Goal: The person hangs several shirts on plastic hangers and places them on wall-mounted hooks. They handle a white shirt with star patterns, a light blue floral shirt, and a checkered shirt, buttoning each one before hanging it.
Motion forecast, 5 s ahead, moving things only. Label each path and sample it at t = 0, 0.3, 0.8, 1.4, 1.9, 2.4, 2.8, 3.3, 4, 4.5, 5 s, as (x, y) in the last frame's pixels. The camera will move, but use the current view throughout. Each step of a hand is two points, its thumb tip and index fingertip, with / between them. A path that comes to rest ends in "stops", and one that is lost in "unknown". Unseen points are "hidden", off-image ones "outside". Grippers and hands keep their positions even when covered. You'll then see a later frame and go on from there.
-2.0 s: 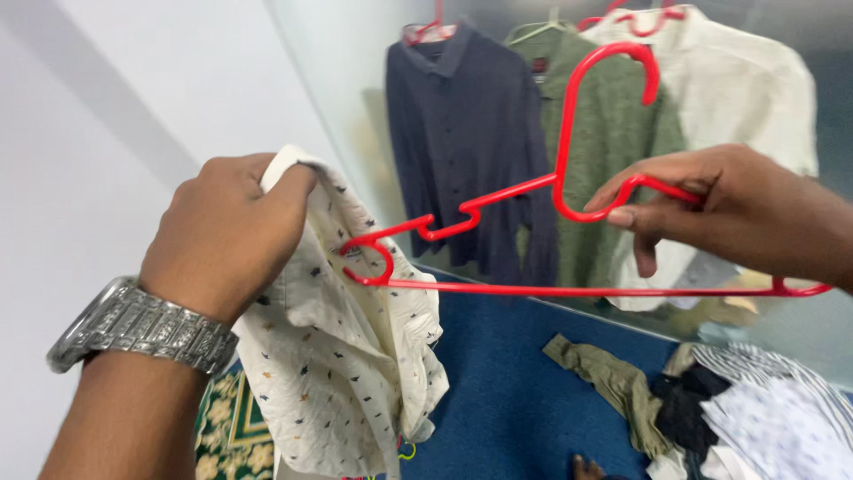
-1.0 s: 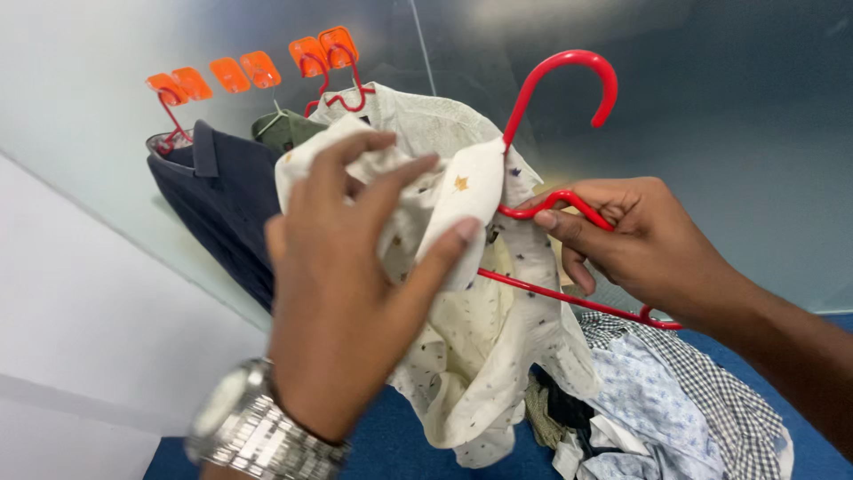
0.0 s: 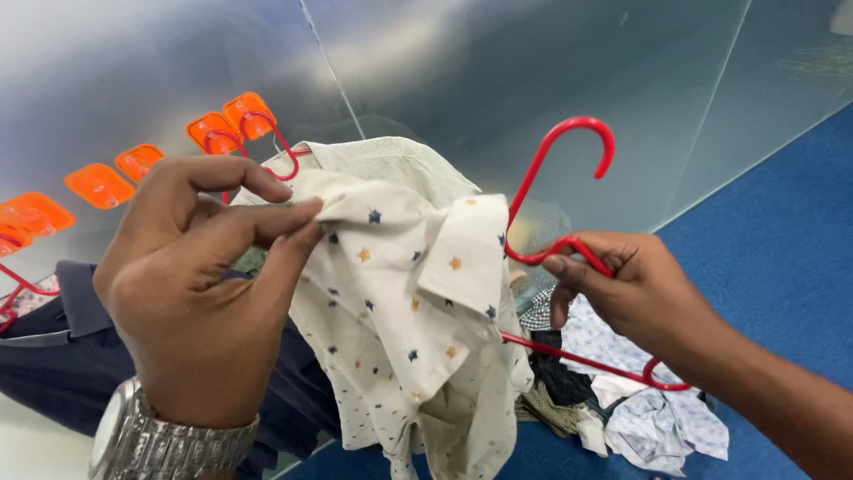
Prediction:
white star-patterned shirt: (407, 327) (390, 350) (484, 391) (542, 382) (462, 324) (515, 389) (571, 378) (622, 303) (637, 346) (669, 381) (666, 395)
red plastic hanger: (524, 259) (541, 280) (570, 275) (568, 255) (560, 149) (487, 294) (491, 268) (610, 166) (592, 261) (628, 328) (582, 360)
left hand: (313, 214)/(303, 192) (284, 250)/(273, 226) (467, 234)/(442, 225) (544, 268)/(506, 246) (500, 184)/(488, 178) (460, 333)/(439, 324) (470, 289)/(455, 271) (508, 212)/(489, 176) (497, 232)/(489, 251) (618, 232)/(625, 255) (617, 211)/(617, 255)
right hand: (557, 263)/(537, 270) (565, 281)/(561, 297) (611, 267)/(584, 280) (618, 250)/(589, 252) (541, 336)/(518, 288) (603, 234)/(586, 236) (670, 251)/(579, 215) (693, 154)/(661, 133) (711, 210)/(669, 196) (722, 258)/(688, 250) (714, 257)/(663, 257)

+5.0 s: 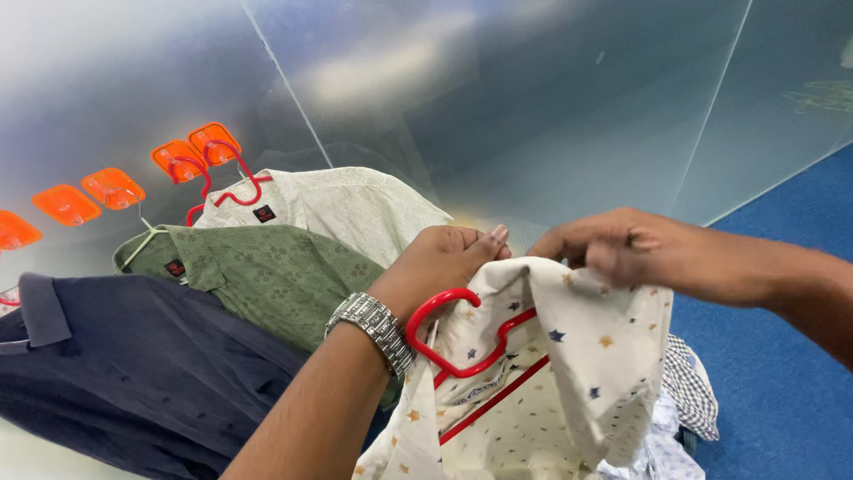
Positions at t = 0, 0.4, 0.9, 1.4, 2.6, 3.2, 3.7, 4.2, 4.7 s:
white star-patterned shirt: (533, 407) (539, 403) (510, 385) (523, 369) (512, 381) (443, 345) (262, 351) (298, 340) (202, 298)
red plastic hanger: (464, 372) (463, 377) (470, 318) (479, 289) (468, 291) (453, 222) (382, 166) (274, 231) (136, 221)
left hand: (505, 232)/(509, 273) (501, 265)/(503, 304) (413, 304)/(418, 317) (391, 318)/(409, 326) (404, 318)/(416, 299) (302, 430)/(284, 390) outside (4, 361)/(1, 337) outside
right hand: (576, 278)/(545, 276) (573, 253)/(572, 282) (593, 238)/(591, 259) (614, 219)/(600, 242) (543, 283)/(528, 257) (519, 212)/(504, 200) (406, 157)/(398, 143) (300, 204)/(292, 194) (155, 199)/(175, 195)

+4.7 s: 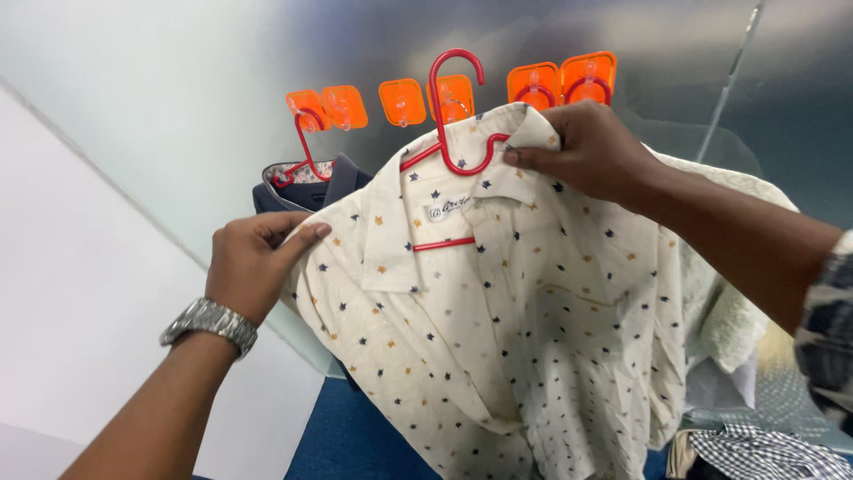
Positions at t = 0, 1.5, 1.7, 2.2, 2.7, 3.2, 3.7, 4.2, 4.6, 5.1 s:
white star-patterned shirt: (507, 313) (417, 248) (434, 246) (438, 263) (442, 264) (439, 259) (432, 249) (420, 241) (424, 241) (428, 242)
red plastic hanger: (462, 171) (428, 170) stops
left hand: (322, 232)/(314, 226) (381, 215)/(384, 217) (384, 209)/(393, 215) (437, 249)/(417, 233) (431, 245)/(428, 252) (428, 223)/(429, 231) (417, 219)/(422, 225) (411, 211)/(417, 219) stops
right hand: (512, 162)/(526, 162) (431, 204)/(447, 219) (428, 209)/(449, 217) (468, 231)/(471, 237) (435, 240)/(463, 245) (440, 214)/(460, 236) (473, 218)/(476, 239) (432, 218)/(428, 232) (438, 224)/(432, 230) (427, 224)/(433, 232)

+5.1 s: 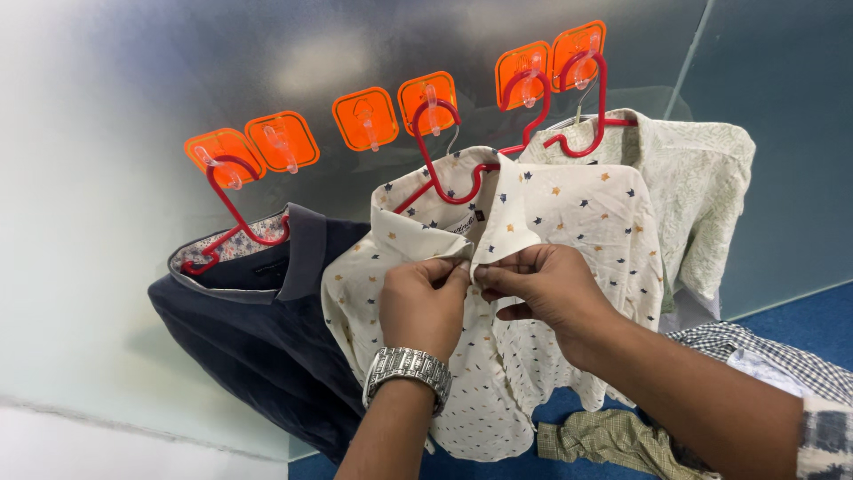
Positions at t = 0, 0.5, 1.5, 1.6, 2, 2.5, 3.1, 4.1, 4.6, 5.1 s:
left hand: (464, 268)/(460, 268) (471, 273)/(466, 259) (488, 341)/(482, 338) (486, 340)/(482, 338) (498, 350)/(487, 345) (489, 350)/(477, 356) (505, 339)/(492, 340) (508, 335)/(495, 346) (499, 336)/(500, 340) (498, 331)/(494, 340)
right hand: (481, 273)/(484, 280) (479, 272)/(476, 284) (501, 324)/(496, 326) (504, 331)/(497, 333) (504, 335)/(499, 339) (510, 347)/(507, 352) (516, 346)/(516, 339) (519, 343)/(506, 333) (513, 344)/(508, 338) (507, 349)/(509, 344)

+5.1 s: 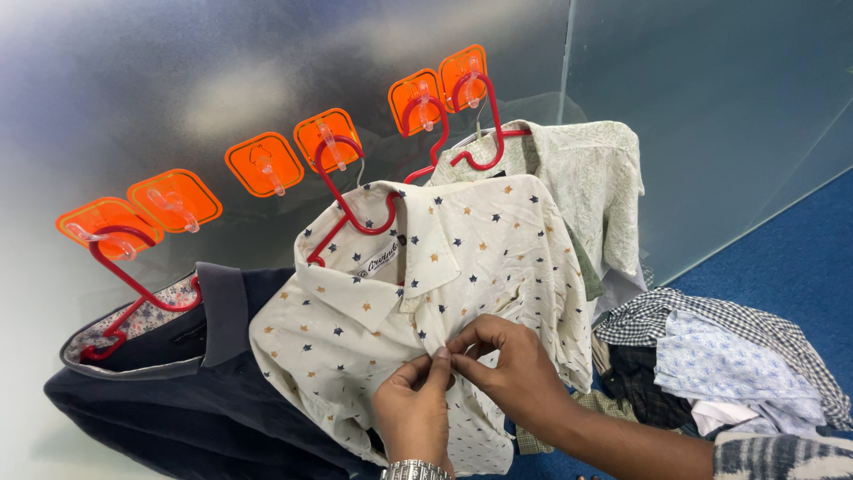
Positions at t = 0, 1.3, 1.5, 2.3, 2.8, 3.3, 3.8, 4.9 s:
white star-patterned shirt: (426, 317) (425, 318) (425, 320) (425, 316) (426, 316) (428, 313) (425, 309) (457, 294)
left hand: (445, 345)/(444, 353) (438, 355)/(428, 357) (437, 349)/(427, 353) (446, 353)/(435, 358) (447, 354)/(434, 349) (452, 358)/(458, 356) (468, 379)/(460, 369) (528, 390)/(522, 397)
right hand: (455, 360)/(457, 354) (454, 349)/(448, 350) (450, 351)/(444, 351) (453, 344)/(445, 362) (455, 344)/(451, 359) (464, 344)/(452, 353) (471, 373)/(470, 370) (525, 379)/(514, 366)

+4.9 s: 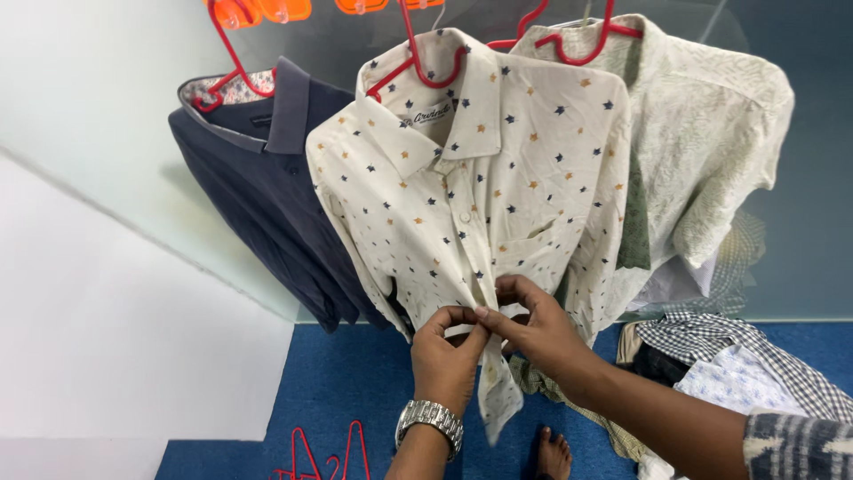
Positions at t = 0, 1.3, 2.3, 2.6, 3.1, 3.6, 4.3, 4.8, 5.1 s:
white star-patterned shirt: (467, 207) (415, 257) (437, 234) (433, 231) (433, 238) (434, 244) (436, 234) stops
left hand: (486, 321)/(479, 325) (442, 353)/(431, 355) (447, 337)/(443, 341) (449, 331)/(442, 337) (454, 335)/(449, 337) (454, 335)/(454, 342) (444, 339)/(449, 338) (469, 406)/(470, 404) (460, 400)/(464, 405)
right hand: (485, 308)/(486, 296) (459, 355)/(461, 344) (465, 339)/(461, 336) (467, 342)/(466, 327) (473, 337)/(470, 335) (461, 347)/(464, 345) (470, 380)/(467, 373) (489, 402)/(480, 389) (494, 409)/(493, 405)

